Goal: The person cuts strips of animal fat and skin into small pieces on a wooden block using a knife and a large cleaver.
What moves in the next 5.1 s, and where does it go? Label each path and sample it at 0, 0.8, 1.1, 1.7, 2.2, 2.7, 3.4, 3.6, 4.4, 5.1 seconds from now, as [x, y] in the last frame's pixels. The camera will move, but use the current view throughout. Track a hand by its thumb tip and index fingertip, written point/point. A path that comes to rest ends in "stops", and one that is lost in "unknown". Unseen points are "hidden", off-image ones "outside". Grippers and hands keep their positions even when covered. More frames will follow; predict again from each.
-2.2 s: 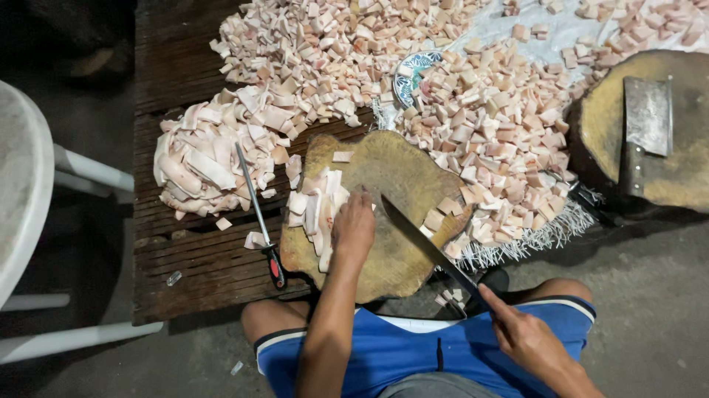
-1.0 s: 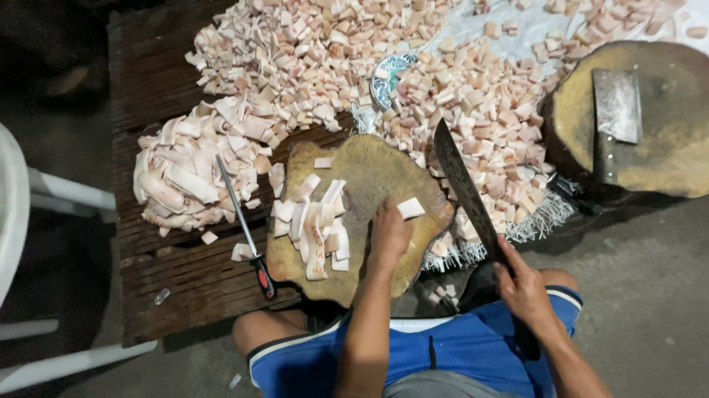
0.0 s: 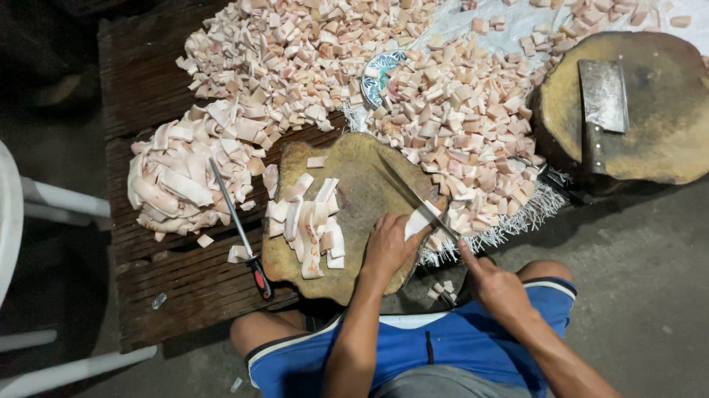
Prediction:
long dark machete knife: [441, 226] [457, 201] [436, 225] [441, 221] [434, 224] [448, 217] [464, 215] [463, 214] [467, 204] [433, 229]
white strip of pork fat: [419, 222] [412, 228] [409, 229] [406, 233] [404, 232] hidden hidden hidden hidden hidden
thin pink strip of pork skin: hidden hidden hidden hidden [326, 191] [332, 192] [413, 213] [420, 216] [417, 219] [405, 225]
pale pink strip of pork skin: hidden hidden hidden hidden hidden [319, 203] [365, 216] stops
left hand: [416, 236]/[407, 219] [408, 250]/[394, 232] [408, 249]/[393, 228] [407, 247]/[394, 232] [403, 249]/[387, 230] [331, 195]/[324, 192] [424, 235]/[405, 199] [407, 231]/[401, 211] [411, 232]/[399, 215] [392, 238]/[390, 230]
right hand: [483, 279]/[466, 241] [493, 269]/[492, 235] [478, 279]/[461, 236] [480, 280]/[469, 237] [476, 284]/[466, 241] [482, 267]/[471, 227] [487, 257]/[485, 226] [489, 265]/[488, 228] [492, 268]/[493, 231] [475, 279]/[457, 237]

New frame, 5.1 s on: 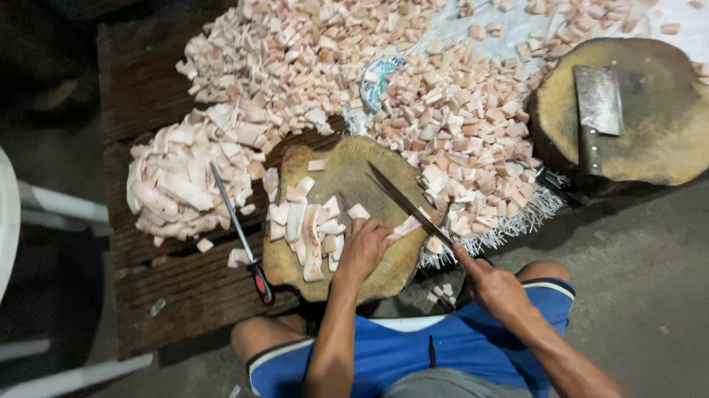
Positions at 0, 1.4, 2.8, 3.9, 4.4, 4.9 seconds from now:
long dark machete knife: [434, 231] [451, 225] [439, 238] [457, 207] [452, 218] [435, 232]
pale pink strip of pork skin: [363, 219] [390, 241] [385, 244] [401, 237] [398, 240] [396, 241]
left hand: [393, 240]/[391, 232] [390, 250]/[386, 245] [386, 248]/[384, 243] [394, 251]/[393, 241] [395, 254]/[392, 247] [390, 256]/[386, 248]
right hand: [475, 282]/[458, 240] [478, 277]/[474, 239] [481, 296]/[465, 253] [497, 279]/[496, 244] [491, 286]/[488, 250] [478, 289]/[470, 250]

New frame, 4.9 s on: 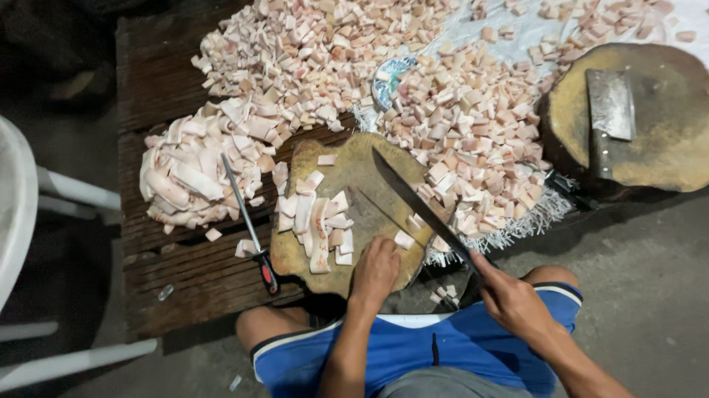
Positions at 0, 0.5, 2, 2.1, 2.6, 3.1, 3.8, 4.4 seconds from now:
long dark machete knife: [443, 232] [461, 203] [447, 236] [454, 229] [442, 235] [484, 214] [438, 237] [439, 243]
long wide strip of pork skin: [319, 235] [323, 230] [418, 246] [415, 249] [416, 241] [419, 235] [414, 240] [415, 245]
left hand: [397, 255]/[393, 247] [344, 259]/[317, 239] [408, 270]/[401, 254] [408, 267]/[402, 252] [411, 261]/[403, 248] [411, 258]/[401, 243] [411, 257]/[405, 241] [410, 257]/[400, 237]
right hand: [484, 290]/[477, 251] [500, 251]/[482, 213] [493, 298]/[474, 252] [494, 291]/[479, 245] [486, 291]/[470, 247] [506, 281]/[498, 240] [485, 291]/[467, 250] [482, 294]/[464, 254]

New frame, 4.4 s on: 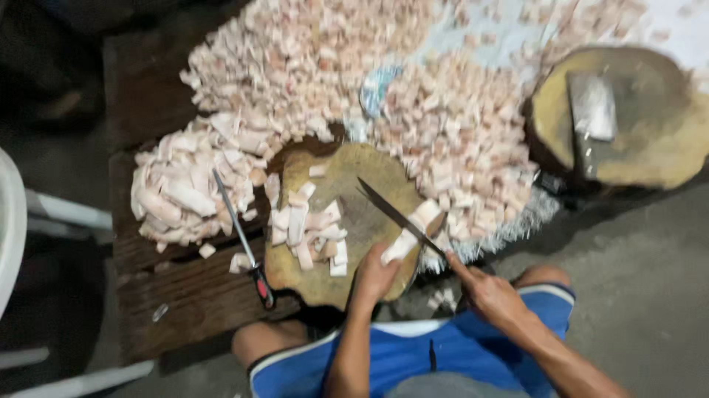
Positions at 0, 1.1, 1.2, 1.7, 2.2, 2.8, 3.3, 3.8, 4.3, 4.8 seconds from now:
long dark machete knife: [427, 240] [420, 240] [426, 237] [414, 244] [422, 253] [466, 185] [459, 225] [453, 223] [430, 237] [427, 243]
curved white strip of pork fat: [297, 226] [297, 226] [297, 226] [297, 226] [297, 226] [300, 214] [309, 197] [404, 232] [404, 242] [408, 240]
left hand: [399, 255]/[388, 236] [400, 248]/[393, 246] [399, 246]/[390, 243] [396, 251]/[389, 245] [365, 257]/[359, 262] [313, 229]/[299, 212] [322, 205]/[308, 183] [383, 259]/[396, 235] [390, 261]/[393, 246] [396, 261]/[395, 243]
right hand: [471, 288]/[451, 249] [469, 295]/[446, 252] [469, 288]/[451, 249] [463, 300]/[442, 255] [485, 303]/[459, 264] [481, 213]/[481, 185] [470, 255]/[471, 225] [481, 277]/[478, 236] [468, 291]/[453, 250] [478, 298]/[454, 257]

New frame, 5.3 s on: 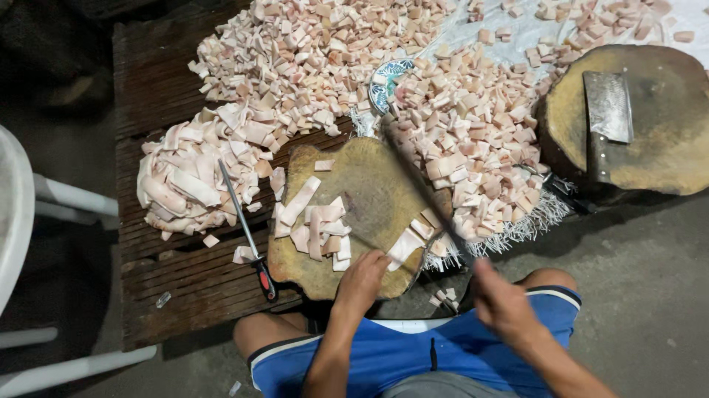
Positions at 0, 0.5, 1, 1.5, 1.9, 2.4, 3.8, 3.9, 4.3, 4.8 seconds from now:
long dark machete knife: [449, 227] [458, 205] [456, 216] [427, 257] [465, 175] [460, 209] [433, 229] [442, 231] [460, 220] [461, 205]
flat pale strip of pork fat: [300, 199] [300, 199] [300, 199] [300, 199] [300, 199] [300, 199] [411, 229] [411, 234] [415, 230] [410, 237]
left hand: [382, 269]/[388, 260] [388, 257]/[394, 250] [388, 258]/[393, 251] [373, 250]/[372, 245] [408, 220]/[408, 207] [374, 188]/[377, 177] [404, 248]/[399, 229] [405, 249]/[401, 229] [412, 248]/[403, 225] [404, 252]/[395, 235]
right hand: [478, 294]/[474, 254] [487, 284]/[491, 243] [487, 291]/[491, 251] [484, 318]/[470, 277] [506, 215]/[487, 185] [470, 237]/[469, 210] [477, 285]/[462, 245] [475, 284]/[464, 243] [480, 283]/[472, 243] [487, 278]/[490, 241]

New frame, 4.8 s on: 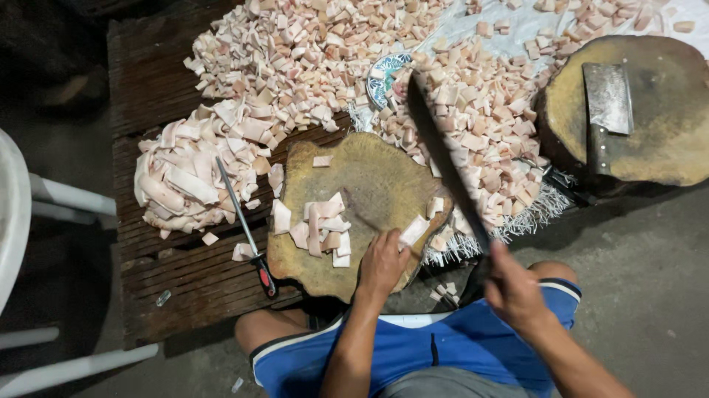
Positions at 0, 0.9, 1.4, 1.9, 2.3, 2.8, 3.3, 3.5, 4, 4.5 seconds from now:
long dark machete knife: [464, 200] [440, 234] [446, 195] [449, 212] [459, 219] [465, 198] [461, 208] [465, 202] [457, 200] [462, 207]
short pink strip of pork skin: [315, 229] [315, 229] [315, 229] [320, 223] [393, 204] [417, 228] [414, 235] [412, 232] [408, 233] [405, 237]
left hand: [407, 248]/[398, 231] [408, 253]/[397, 244] [372, 232]/[368, 222] [333, 217]/[323, 207] [394, 220]/[391, 202] [405, 248]/[407, 226] [411, 245]/[408, 224] [408, 252]/[397, 227] [402, 250]/[395, 235] [403, 253]/[393, 242]
right hand: [490, 274]/[494, 237] [479, 288]/[469, 249] [483, 247]/[468, 208] [472, 249]/[465, 215] [476, 260]/[478, 228] [497, 272]/[500, 237] [494, 271]/[487, 229] [489, 273]/[497, 236] [488, 277]/[490, 238] [490, 281]/[496, 241]

